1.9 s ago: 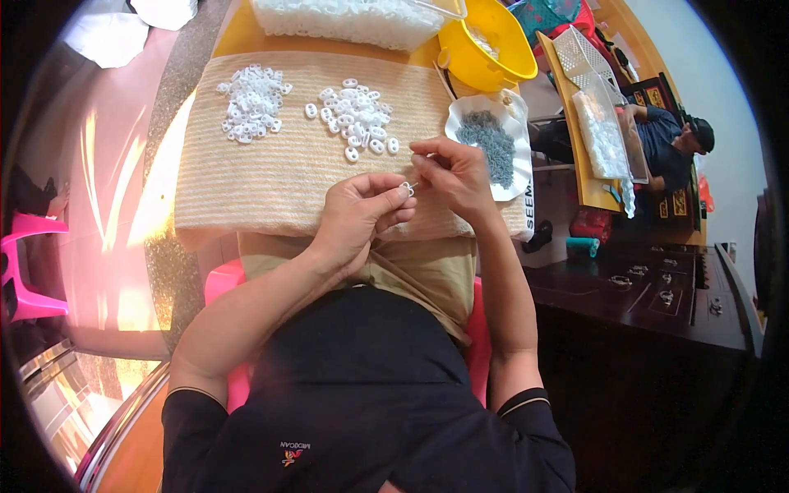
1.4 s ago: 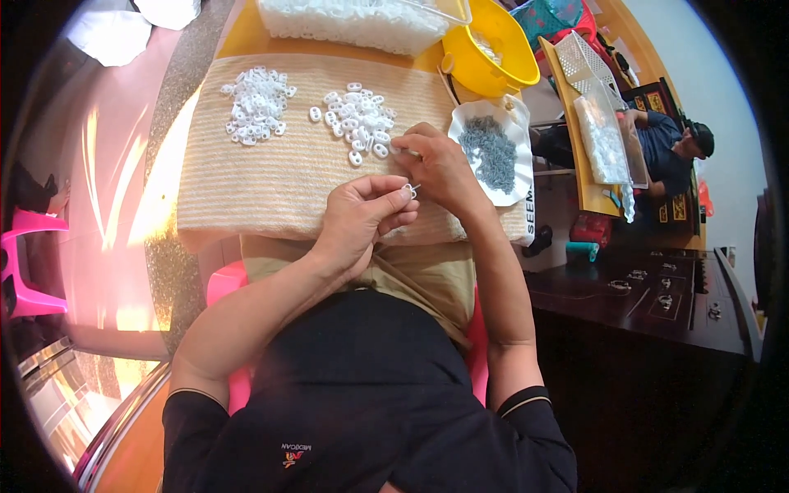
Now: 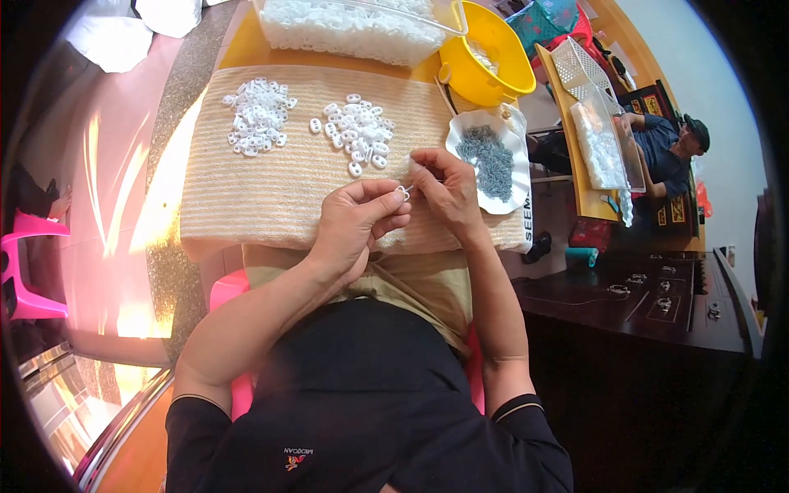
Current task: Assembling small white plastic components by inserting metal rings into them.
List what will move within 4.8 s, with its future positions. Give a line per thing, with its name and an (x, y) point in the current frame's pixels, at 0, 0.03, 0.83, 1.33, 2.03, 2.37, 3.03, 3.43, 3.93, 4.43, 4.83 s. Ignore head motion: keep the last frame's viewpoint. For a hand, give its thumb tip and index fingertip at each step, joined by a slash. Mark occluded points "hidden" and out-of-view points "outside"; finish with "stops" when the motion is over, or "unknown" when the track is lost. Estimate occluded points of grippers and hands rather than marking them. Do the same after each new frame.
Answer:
white oval two-hole plastic cap: hidden hidden hidden (418, 179) (419, 186) (418, 191) (419, 193) (417, 196) (412, 198) (414, 198) (420, 197)
right hand: (416, 167)/(413, 160) (415, 169)/(414, 162) (416, 181)/(412, 170) (420, 191)/(418, 170) (423, 196)/(416, 175) (421, 201)/(414, 182) (424, 205)/(415, 185) (423, 207)/(414, 187) (417, 211)/(407, 190) (418, 208)/(408, 188) (425, 206)/(412, 185)

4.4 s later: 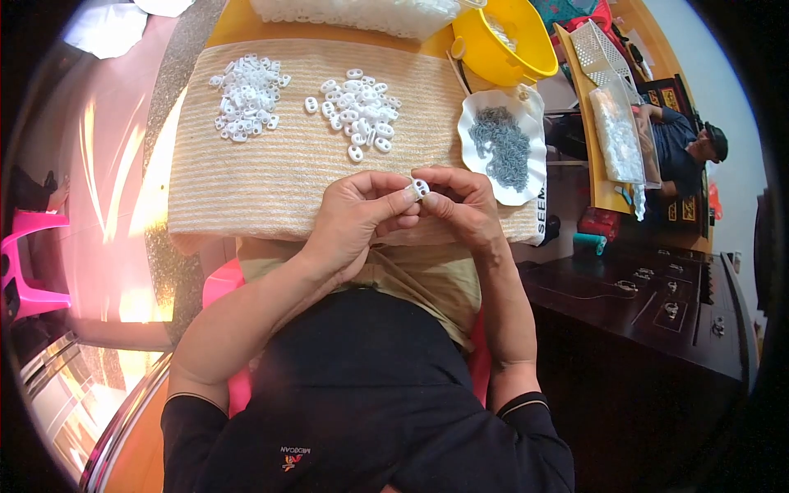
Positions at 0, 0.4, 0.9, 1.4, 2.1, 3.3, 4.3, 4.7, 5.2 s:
small white plastic base piece: (414, 192) (423, 192) (424, 198) (430, 197) hidden hidden hidden hidden hidden
right hand: (425, 198)/(414, 175) (433, 197)/(419, 173) (430, 215)/(417, 187) (431, 205)/(434, 194) (498, 92)/(496, 82) (409, 111)/(407, 105) (409, 191)/(404, 177) (420, 179)/(415, 171) (419, 185)/(411, 176)

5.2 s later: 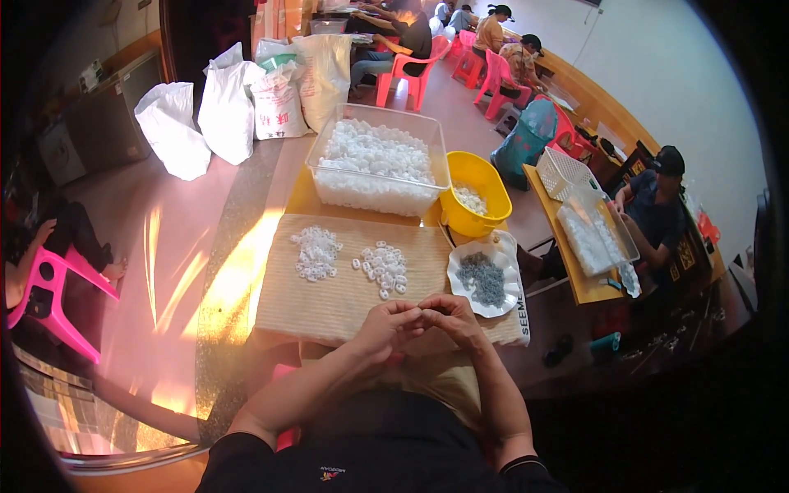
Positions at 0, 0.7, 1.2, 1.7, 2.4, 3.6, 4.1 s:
right hand: (426, 312)/(421, 309) (423, 308)/(421, 302) (418, 312)/(413, 304) (421, 314)/(417, 307) (425, 313)/(429, 303) (473, 308)/(480, 298) (472, 307)/(477, 298)

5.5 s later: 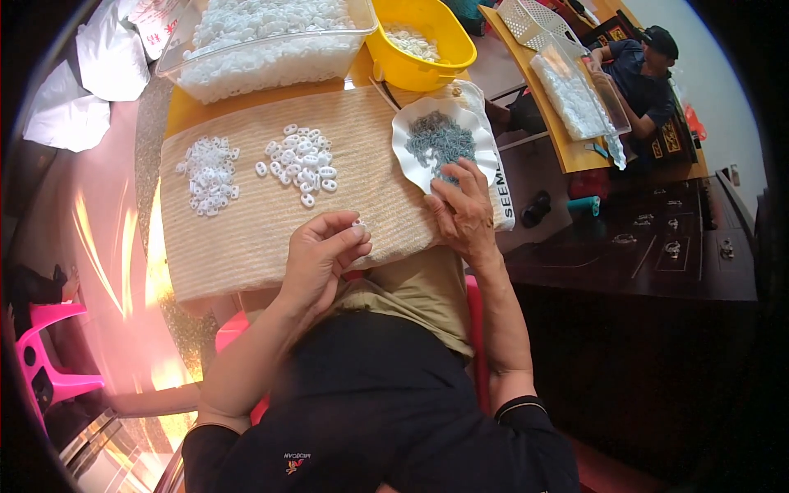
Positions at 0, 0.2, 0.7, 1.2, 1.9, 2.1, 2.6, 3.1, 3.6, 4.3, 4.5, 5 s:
small white plastic piece: (357, 223) (358, 222) (357, 223) (358, 223) (360, 223) (360, 224) (360, 225) (362, 225) (370, 229) (387, 233) stops
small metal ring: hidden hidden hidden hidden (447, 187) (450, 187) (463, 187) (460, 185) (448, 186) (389, 232) hidden hidden
left hand: (357, 229)/(354, 218) (358, 228)/(355, 218) (358, 229)/(354, 218) (357, 229)/(354, 218) (359, 229)/(356, 220) (360, 229)/(357, 219) (359, 231)/(358, 221) (361, 230)/(360, 220) (363, 232)/(364, 223) (383, 241)/(388, 229) (380, 239)/(386, 231) (377, 237)/(383, 236)
right hand: (435, 197)/(439, 183) (435, 199)/(438, 189) (435, 197)/(436, 192) (436, 195)/(437, 192) (449, 189)/(453, 186) (451, 186)/(453, 185) (456, 182)/(457, 180) (456, 183)/(458, 180) (452, 187)/(455, 185) (396, 239)/(394, 234) stops

